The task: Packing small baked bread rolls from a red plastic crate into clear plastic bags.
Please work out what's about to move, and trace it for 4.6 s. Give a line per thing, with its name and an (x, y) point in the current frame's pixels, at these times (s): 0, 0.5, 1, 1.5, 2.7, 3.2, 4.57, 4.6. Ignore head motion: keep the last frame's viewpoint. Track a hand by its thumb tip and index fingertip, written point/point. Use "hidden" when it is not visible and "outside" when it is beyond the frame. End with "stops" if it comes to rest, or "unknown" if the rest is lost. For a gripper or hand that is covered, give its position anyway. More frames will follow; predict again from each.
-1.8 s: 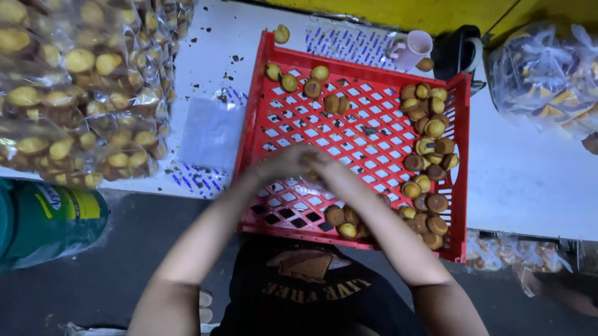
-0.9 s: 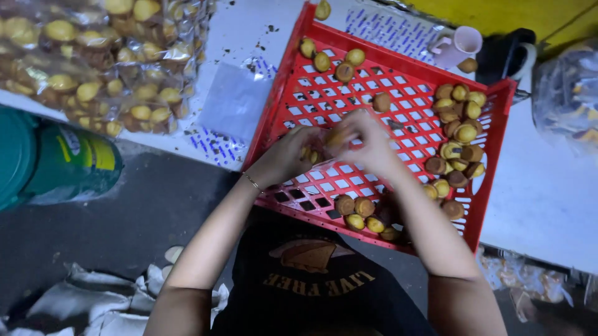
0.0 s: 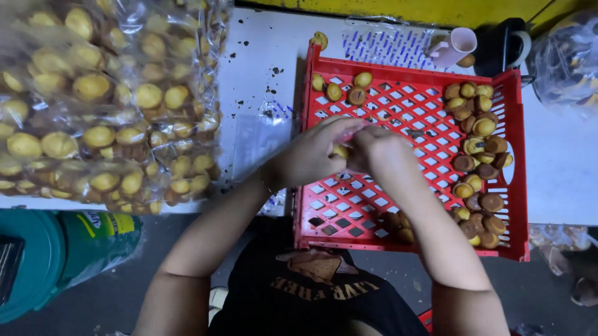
clear plastic bag: (349, 149) (283, 118) hidden hidden hidden hidden hidden hidden
clear plastic bag: hidden hidden (250, 148) (271, 156) (360, 195) (355, 198) (365, 212) (367, 212)
handful of bread rolls: (344, 154) (268, 128) hidden hidden hidden hidden hidden hidden
handful of bread rolls: (344, 149) (275, 120) hidden hidden hidden hidden hidden hidden
handful of bread rolls: (335, 91) (335, 91) (335, 91) (335, 91) (335, 91) (318, 85) (351, 113) (356, 111)
left hand: (341, 163)/(366, 125) (258, 95)/(267, 104) (231, 94)/(228, 78) (270, 160)/(271, 156) (316, 196)/(332, 187) (316, 194)/(327, 191) (327, 206)/(349, 204) (327, 206)/(348, 204)
right hand: (352, 152)/(357, 149) (341, 145)/(335, 137) (363, 154)/(354, 140) (279, 162)/(270, 149) (460, 89)/(473, 79) (320, 98)/(322, 82) (344, 129)/(349, 102) (352, 123)/(360, 98)

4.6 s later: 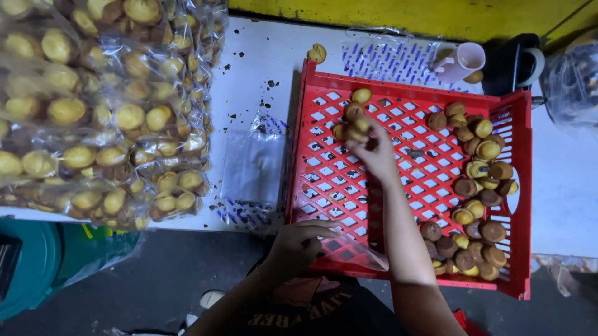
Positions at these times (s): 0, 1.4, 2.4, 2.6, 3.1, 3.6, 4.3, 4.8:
clear plastic bag: (355, 250) (384, 264) (327, 257) (332, 231) (349, 184) (393, 188) (383, 183) (330, 201)
handful of bread rolls: (355, 129) (353, 121) (357, 116) (358, 105) (341, 172) (374, 180) (367, 174) (342, 193)
handful of bread rolls: hidden hidden (455, 116) (455, 116) (455, 116) (461, 114) (428, 137) (341, 203)
left hand: (315, 236)/(338, 235) (340, 257)/(359, 248) (293, 241)/(317, 242) (308, 225)/(326, 216) (377, 215)/(389, 202) (373, 201)/(388, 170) (366, 195)/(382, 156) (328, 187)/(337, 182)
right hand: (350, 144)/(359, 117) (424, 141)/(432, 130) (348, 124)/(362, 109) (345, 113)/(360, 96) (349, 184)/(354, 172) (452, 126)/(455, 113) (422, 145)/(434, 132) (349, 196)/(353, 191)

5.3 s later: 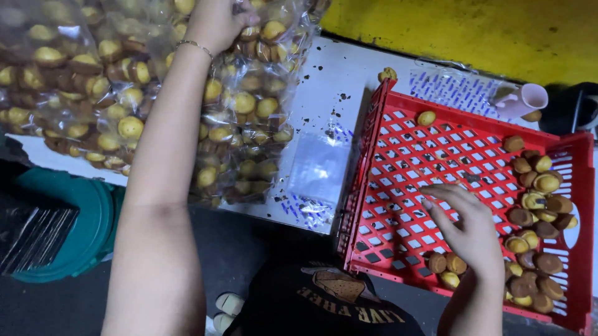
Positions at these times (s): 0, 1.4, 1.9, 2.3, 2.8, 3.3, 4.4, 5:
clear plastic bag: (318, 168) (437, 218) (462, 252) (483, 255) (479, 246) (451, 211) (532, 216) (481, 199)
handful of bread rolls: (426, 119) (428, 121) (537, 159) (517, 137) (540, 144) (413, 205) (449, 203) (427, 184)
left hand: (256, 18)/(250, 17) (375, 223)/(383, 216) (390, 252)/(409, 244) (407, 254)/(426, 247) (413, 242)/(427, 232) (430, 201)/(445, 185) (465, 212)/(485, 187) (437, 187)/(457, 178)
right hand: (427, 204)/(423, 196) (402, 144)/(416, 128) (546, 160)/(566, 163) (521, 146)/(544, 134) (536, 154)/(569, 135) (425, 213)/(425, 197) (511, 173)/(515, 174) (455, 193)/(459, 183)

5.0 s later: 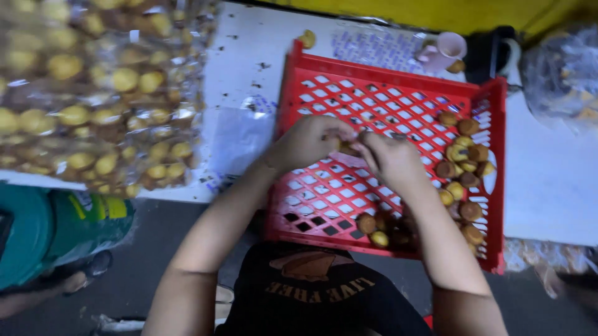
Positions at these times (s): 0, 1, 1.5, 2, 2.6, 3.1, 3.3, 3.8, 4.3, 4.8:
clear plastic bag: hidden (232, 140) (241, 143) (336, 177) (344, 192) (352, 205) (360, 201) (327, 186) (332, 202) (348, 211)
handful of bread rolls: hidden hidden (436, 224) (464, 189) (410, 210) (383, 221) (398, 200) (330, 171) (338, 193) (364, 206)
handful of bread rolls: hidden hidden hidden hidden hidden hidden hidden (394, 231) (398, 229) (370, 215)
left hand: (336, 146)/(355, 134) (250, 167)/(246, 156) (245, 150)/(244, 151) (310, 184)/(321, 182) (311, 193)/(326, 192) (319, 195)/(341, 191) (337, 196)/(352, 187) (336, 218)/(359, 202) (320, 216)/(349, 197) (343, 226)/(361, 197)
right hand: (355, 150)/(360, 140) (280, 156)/(277, 151) (254, 138)/(254, 136) (423, 193)/(448, 188) (399, 223)/(408, 209) (366, 234)/(373, 214) (371, 221)/(386, 194) (332, 200)/(332, 185) (390, 224)/(396, 218) (370, 219)/(370, 211)

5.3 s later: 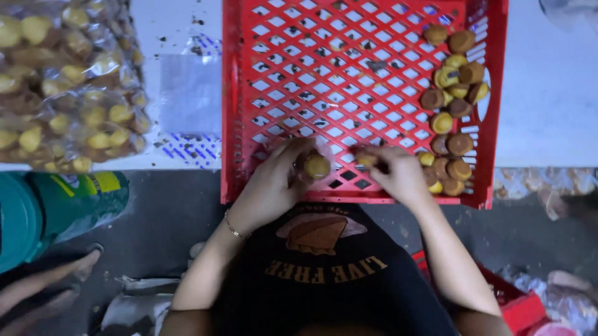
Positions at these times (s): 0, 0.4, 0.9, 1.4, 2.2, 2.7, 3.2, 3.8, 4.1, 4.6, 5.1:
clear plastic bag: (313, 163) (284, 165) (135, 163) outside hidden hidden hidden hidden hidden hidden hidden
clear plastic bag: hidden hidden hidden (187, 101) (187, 101) (182, 91) (336, 184) (328, 182) (321, 182) (289, 178) (321, 160)
handful of bread rolls: (315, 166) (254, 182) (12, 204) outside hidden hidden hidden hidden hidden hidden hidden
handful of bread rolls: (317, 166) (274, 171) (99, 176) outside hidden hidden hidden hidden hidden hidden hidden
handful of bread rolls: hidden hidden hidden hidden hidden (415, 169) (432, 174) (447, 179) (457, 171) (393, 165) (444, 155)
left hand: (304, 180)/(316, 141) (278, 186)/(286, 137) (90, 164)/(113, 151) outside (201, 123)/(194, 112) (196, 126)/(191, 115) (316, 169)/(325, 162) (307, 170)/(320, 160) (299, 168)/(316, 160) (273, 155)/(287, 153) (290, 141)/(314, 132)
right hand: (365, 170)/(366, 153) (287, 179)/(285, 162) (161, 167)/(153, 128) (131, 116)/(113, 98) (202, 133)/(197, 124) (208, 111)/(205, 109) (423, 184)/(413, 160) (430, 182)/(452, 172) (438, 178)/(458, 163) (389, 175)/(396, 157) (432, 167)/(454, 149)

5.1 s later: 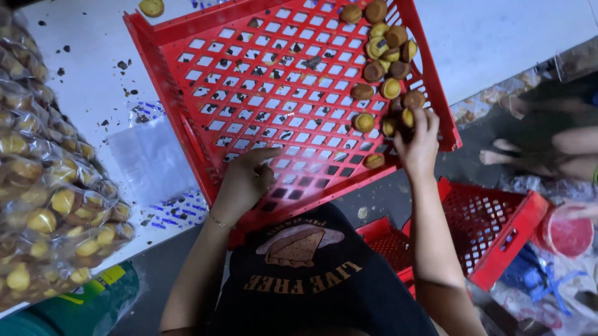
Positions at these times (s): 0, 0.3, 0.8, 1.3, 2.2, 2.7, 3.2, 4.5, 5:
clear plastic bag: (301, 173) (323, 161) (317, 148) (339, 169) (284, 168) (164, 201) outside hidden hidden
clear plastic bag: hidden hidden hidden hidden hidden hidden (91, 196) (165, 163) (380, 199)
handful of bread rolls: (405, 119) (420, 99) (315, 145) (346, 175) (274, 182) (122, 225) outside hidden hidden
left hand: (266, 168)/(283, 151) (296, 170)/(303, 145) (338, 173)/(346, 146) (334, 185)/(333, 160) (282, 187)/(287, 146) (152, 213)/(155, 213) outside (143, 152)/(148, 157) (341, 204)/(348, 198)
right hand: (399, 132)/(410, 109) (406, 111)/(423, 82) (322, 160)/(316, 146) (366, 137)/(359, 130) (284, 180)/(285, 175) (185, 195)/(174, 192) (205, 180)/(201, 172) (310, 197)/(300, 185) (361, 155)/(358, 155)

